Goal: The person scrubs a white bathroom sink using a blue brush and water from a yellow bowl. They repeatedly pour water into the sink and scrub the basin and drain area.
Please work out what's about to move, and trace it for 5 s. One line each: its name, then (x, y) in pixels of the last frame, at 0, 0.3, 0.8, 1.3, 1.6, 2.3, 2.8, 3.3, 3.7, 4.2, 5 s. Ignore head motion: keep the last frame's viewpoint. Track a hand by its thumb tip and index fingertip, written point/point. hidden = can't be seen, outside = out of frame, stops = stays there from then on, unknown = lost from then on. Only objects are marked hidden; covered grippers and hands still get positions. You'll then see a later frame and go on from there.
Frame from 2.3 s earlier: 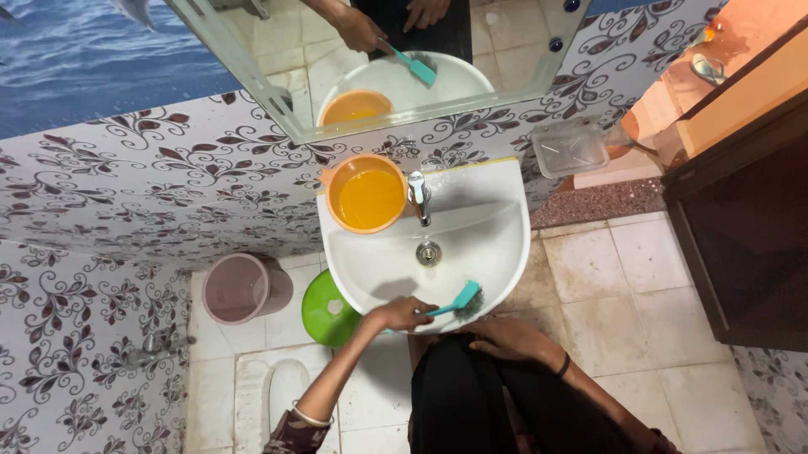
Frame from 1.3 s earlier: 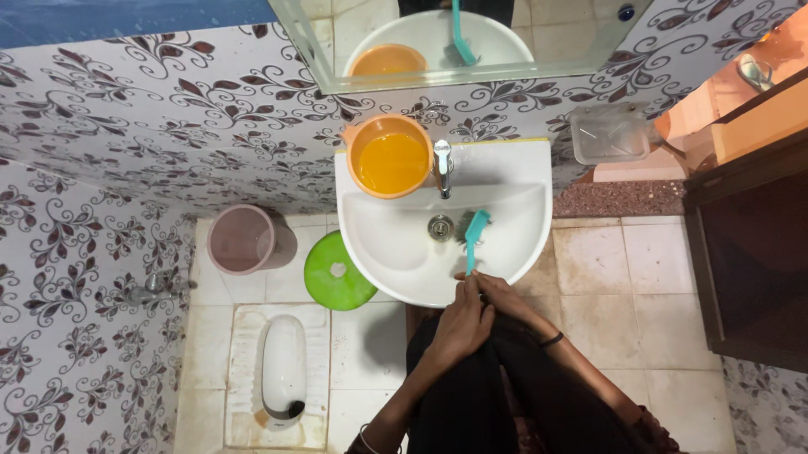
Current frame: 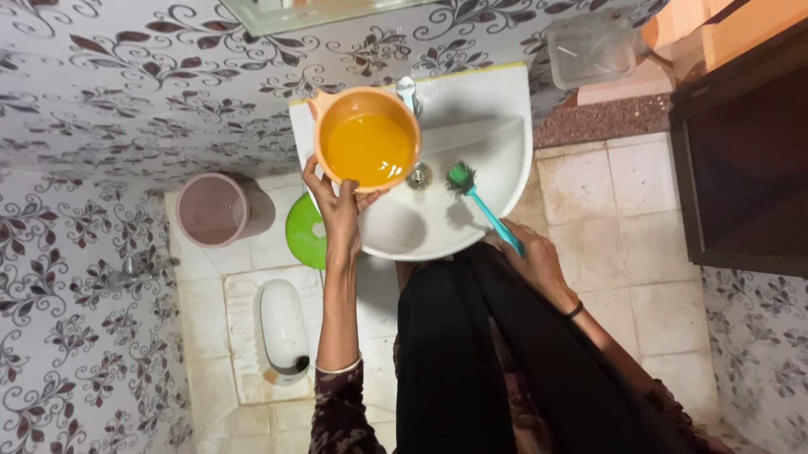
orange plastic mug: (367, 140) (405, 166) (422, 164) (433, 159) (402, 153) (327, 129) (326, 117) stops
teal scrub brush: (486, 211) (485, 222) (487, 226) (496, 229) (483, 214) (436, 187) (448, 174) (390, 213) (430, 212) (465, 213) (455, 168)
left hand: (352, 178)/(319, 153) (386, 208)/(356, 170) (409, 207)/(378, 166) (421, 203)/(392, 163) (384, 198)/(350, 163) (325, 169)/(290, 153) (322, 156)/(290, 142) (317, 167)/(297, 155) (326, 214)/(306, 205) (326, 217)/(307, 202) (302, 227)/(295, 216)
right hand: (504, 244)/(501, 219) (497, 248)/(497, 227) (497, 255)/(494, 234) (507, 247)/(500, 229) (509, 237)/(498, 217) (456, 201)/(455, 198) (462, 194)/(462, 195) (421, 222)/(420, 223) (454, 227)/(448, 219) (489, 209)/(482, 207) (469, 189)/(472, 187)

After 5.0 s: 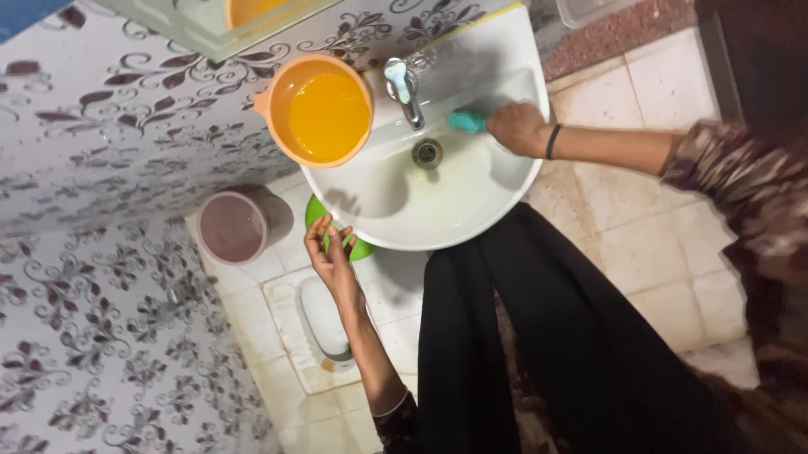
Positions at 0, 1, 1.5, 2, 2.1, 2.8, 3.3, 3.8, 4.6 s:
teal scrub brush: (477, 124) (401, 158) (380, 186) (452, 157) (455, 152) (490, 138) (480, 192) (446, 161) (423, 157)
left hand: (330, 229)/(320, 218) (336, 240)/(330, 229) (373, 218)/(368, 205) (374, 226)/(370, 216) (376, 228)/(372, 218) (389, 227)/(384, 217) (393, 219)/(387, 207) (390, 224)/(385, 215) (396, 229)/(390, 217)
right hand: (496, 144)/(499, 141) (427, 174)/(419, 167) (425, 181)/(413, 176) (490, 167)/(487, 165) (487, 164)/(475, 154) (510, 162)/(500, 160) (500, 179)/(511, 175) (463, 180)/(457, 171) (448, 176)/(435, 162)

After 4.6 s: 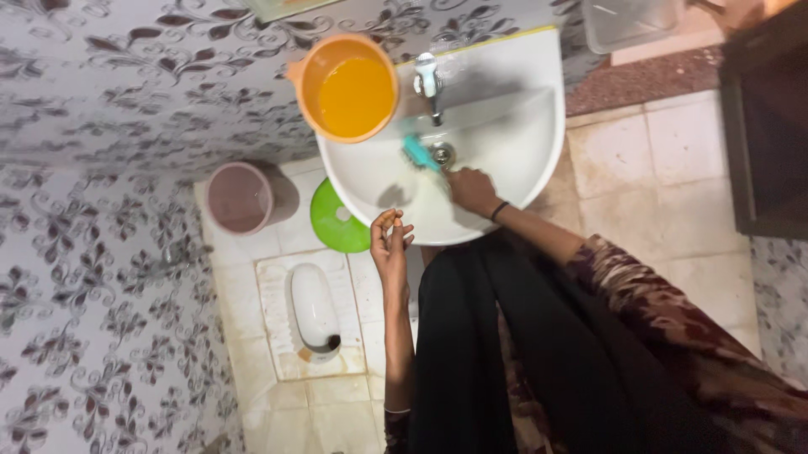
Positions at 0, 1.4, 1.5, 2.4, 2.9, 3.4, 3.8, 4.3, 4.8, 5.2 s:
teal scrub brush: (431, 163) (453, 153) (486, 151) (434, 160) (440, 177) (457, 210) (489, 198) (436, 207) (489, 141) (397, 170)
right hand: (452, 184)/(441, 169) (469, 170)/(472, 170) (492, 178)/(493, 176) (454, 178)/(439, 165) (461, 195)/(445, 188) (496, 196)/(493, 198) (498, 183)/(508, 174) (464, 213)/(447, 207) (506, 162)/(507, 166) (422, 189)/(409, 175)

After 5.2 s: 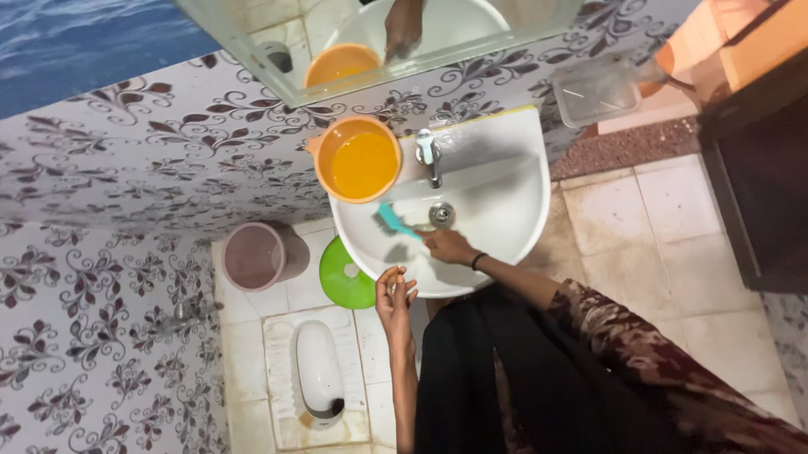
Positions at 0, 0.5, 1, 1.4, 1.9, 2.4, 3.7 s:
teal scrub brush: (403, 227) (476, 222) (496, 202) (443, 255) (482, 255) (456, 219) (405, 237)
left hand: (400, 279)/(397, 269) (397, 281)/(395, 271) (413, 273)/(412, 263) (423, 269)/(423, 260) (475, 249)/(487, 250) (457, 226)/(462, 231) (398, 250)/(397, 245)
right hand: (426, 243)/(414, 232) (500, 242)/(491, 235) (517, 223)/(518, 222) (455, 252)/(444, 253) (498, 249)/(479, 260) (530, 246)/(523, 252) (594, 241)/(585, 241)

